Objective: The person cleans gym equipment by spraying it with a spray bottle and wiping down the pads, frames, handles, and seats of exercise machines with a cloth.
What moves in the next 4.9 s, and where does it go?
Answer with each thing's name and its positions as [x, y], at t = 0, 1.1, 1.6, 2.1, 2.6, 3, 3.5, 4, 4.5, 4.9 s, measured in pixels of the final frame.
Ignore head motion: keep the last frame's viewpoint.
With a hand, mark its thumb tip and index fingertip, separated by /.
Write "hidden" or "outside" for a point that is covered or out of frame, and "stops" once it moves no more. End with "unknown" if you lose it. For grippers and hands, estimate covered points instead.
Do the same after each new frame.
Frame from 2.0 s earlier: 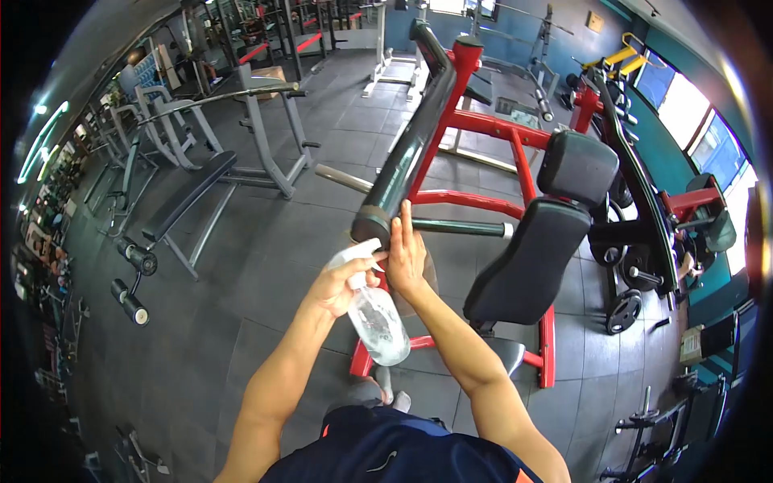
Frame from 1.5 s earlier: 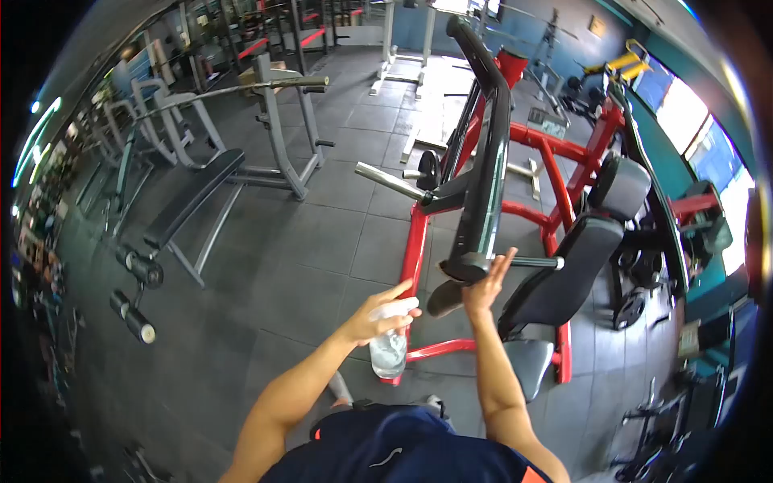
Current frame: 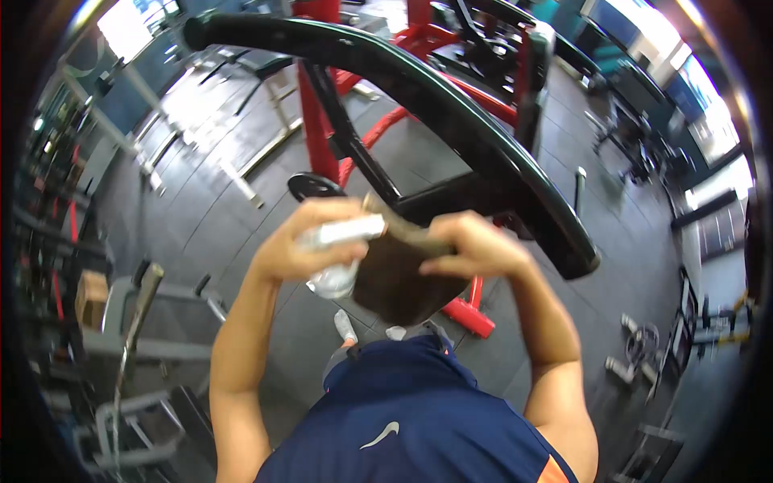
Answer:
clear spray bottle: [337, 262] [389, 157] [276, 252] [243, 246] [258, 256] [293, 265] [291, 257] [304, 316] [338, 407] [430, 408]
olive green cloth: [405, 272] [491, 136] [446, 206] [391, 267] [426, 225] [461, 243] [516, 273] [536, 293] [581, 217] [608, 250]
left hand: [366, 254]/[378, 232] [404, 132]/[409, 117] [277, 227]/[283, 226] [251, 225]/[258, 222] [267, 235]/[274, 232] [288, 230]/[293, 240] [272, 220]/[289, 233] [262, 281]/[293, 285] [292, 377]/[319, 377] [383, 395]/[403, 387]
right hand: [429, 271]/[432, 252] [460, 132]/[487, 99] [426, 206]/[433, 195] [417, 270]/[418, 263] [468, 219]/[452, 211] [412, 233]/[397, 224] [558, 288]/[548, 267] [577, 296]/[571, 277] [597, 224]/[581, 212] [620, 254]/[610, 239]

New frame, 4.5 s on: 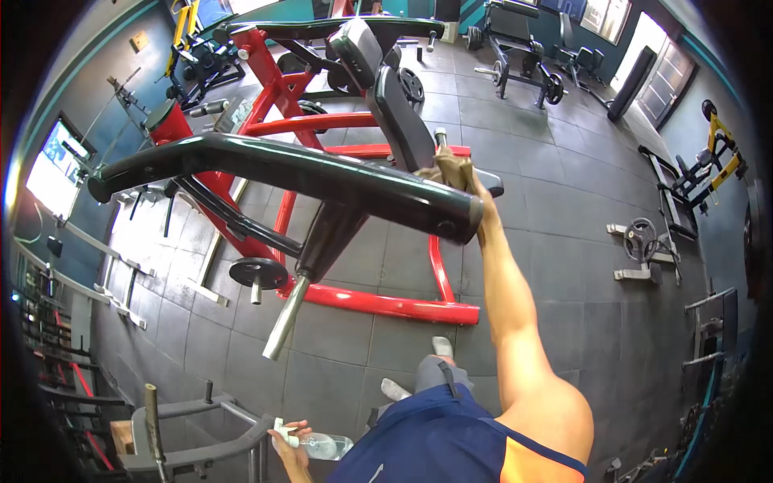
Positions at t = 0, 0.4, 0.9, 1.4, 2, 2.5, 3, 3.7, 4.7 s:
clear spray bottle: [319, 446] [399, 420] [479, 420] [578, 404] [598, 312] [469, 79] [436, 128] [486, 214] [523, 205]
olive green cloth: [452, 173] [503, 186] [428, 184] [436, 250] [464, 185] [511, 120] [518, 112] [363, 30] [415, 126]
left hand: [265, 432]/[293, 425] [337, 423]/[363, 410] [429, 450]/[441, 427] [568, 440]/[556, 425] [587, 315]/[584, 319] [453, 61]/[448, 64] [420, 109]/[421, 119] [469, 207]/[471, 214] [509, 209]/[510, 213]
right hand: [472, 169]/[450, 169] [520, 180]/[500, 174] [435, 181]/[422, 185] [450, 209]/[435, 213] [474, 175]/[452, 184] [508, 103]/[501, 111] [520, 94]/[512, 102] [356, 34]/[356, 16] [410, 134]/[402, 120]

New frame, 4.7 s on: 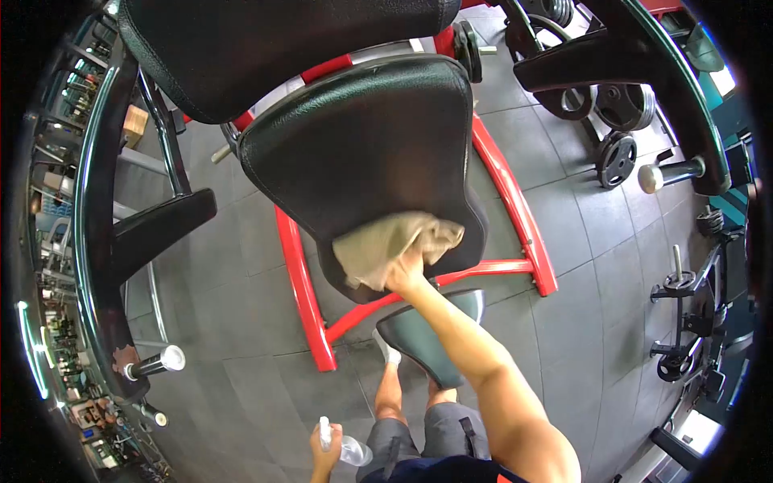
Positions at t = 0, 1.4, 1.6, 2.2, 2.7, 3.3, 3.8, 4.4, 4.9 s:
clear spray bottle: [347, 448] [351, 461] [365, 421] [391, 425] [378, 443] [374, 447] [381, 444] [380, 453] [378, 462]
olive green cloth: [393, 245] [393, 210] [309, 216] [421, 341] [434, 362] [426, 364] [459, 294] [386, 314] [476, 291]
left hand: [336, 429]/[335, 430] [341, 446]/[343, 446] [373, 411]/[372, 403] [394, 416]/[394, 416] [369, 436]/[373, 436] [367, 443]/[369, 443] [375, 440]/[376, 439] [380, 449]/[380, 447] [374, 458]/[374, 457]
right hand: [366, 246]/[389, 210] [352, 239]/[386, 217] [310, 231]/[277, 221] [420, 366]/[418, 343] [434, 377]/[419, 363] [426, 384]/[420, 374] [455, 298]/[463, 281] [376, 337]/[372, 324] [482, 287]/[482, 273]

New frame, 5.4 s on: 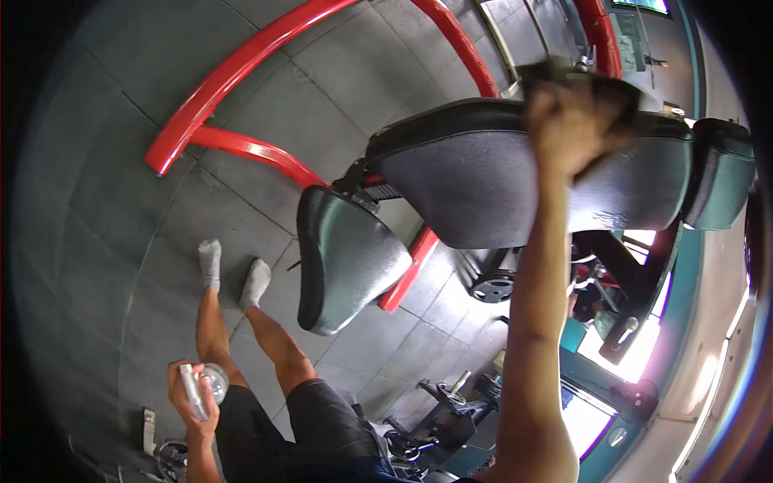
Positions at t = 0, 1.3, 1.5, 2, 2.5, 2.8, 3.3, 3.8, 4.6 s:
clear spray bottle: [207, 385] [347, 459] [376, 390] [337, 219] [201, 294] [178, 296] [409, 482] hidden hidden
olive green cloth: [583, 106] hidden hidden [689, 243] [605, 236] [544, 251] [529, 210] [672, 436] hidden
left hand: [205, 377]/[198, 372] [365, 422]/[352, 391] [400, 321]/[421, 270] [449, 74]/[370, 96] [272, 136]/[213, 160] [224, 179]/[184, 192] [526, 348]/[401, 333] unknown

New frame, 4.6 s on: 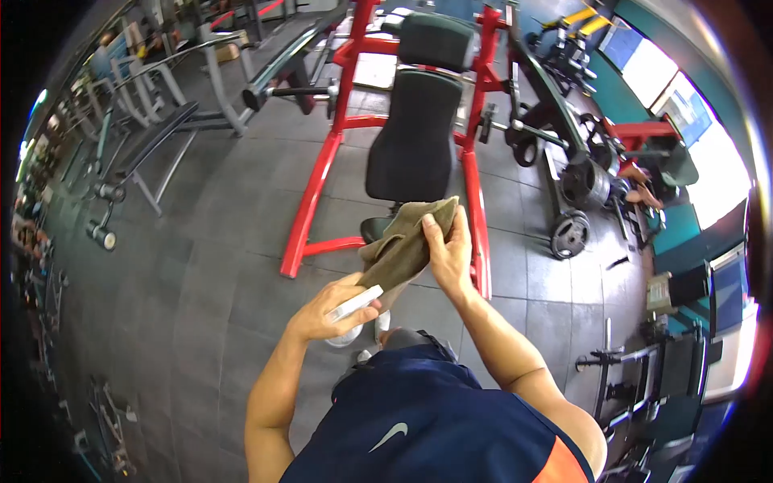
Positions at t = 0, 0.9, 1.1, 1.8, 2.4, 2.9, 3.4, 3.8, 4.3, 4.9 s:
clear spray bottle: [345, 324] [514, 149] [507, 165] [482, 218] [467, 265] [463, 283] [487, 254] [583, 183] [602, 159] [602, 279]
olive green cloth: [405, 248] [521, 130] [518, 135] [546, 166] [535, 126] [568, 99] [563, 112] [543, 79] [548, 83] [562, 103]
left hand: [379, 316]/[377, 305] [516, 137]/[510, 141] [511, 152]/[502, 159] [478, 197]/[472, 205] [466, 243]/[459, 247] [460, 255]/[454, 259] [481, 227]/[473, 233] [578, 174]/[574, 178] [597, 141]/[590, 145] [591, 265]/[585, 275]
right hand: [426, 217]/[433, 208] [513, 130]/[522, 124] [515, 126]/[518, 126] [552, 179]/[551, 169] [526, 115]/[523, 115] [593, 61]/[580, 63] [554, 127]/[567, 102] [543, 84]/[542, 71] [546, 87]/[540, 77] [558, 102]/[556, 87]

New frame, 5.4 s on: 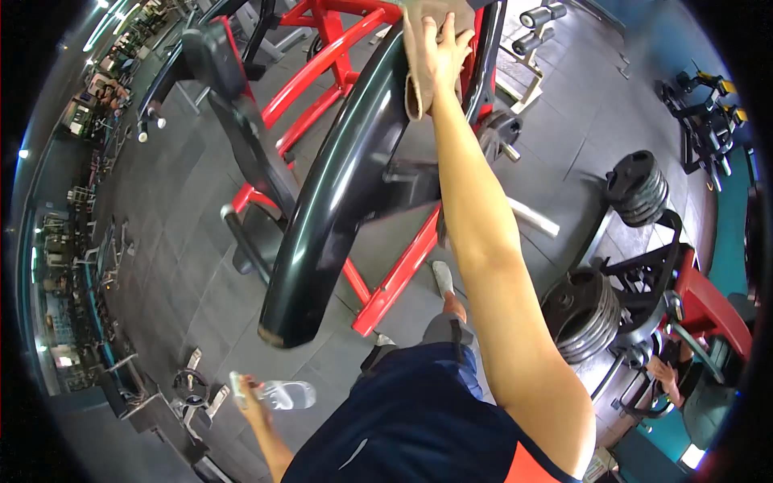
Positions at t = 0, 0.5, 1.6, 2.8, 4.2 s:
clear spray bottle: [278, 395] [169, 363] [169, 360] [193, 397] [394, 95]
olive green cloth: [431, 48] outside [430, 165] [445, 36] outside
left hand: [239, 378]/[244, 377] [125, 350]/[115, 352] [90, 349]/[106, 341] [127, 407]/[145, 395] outside/[247, 3]
right hand: [426, 20]/[454, 12] outside [427, 164]/[429, 155] [404, 30]/[409, 23] outside

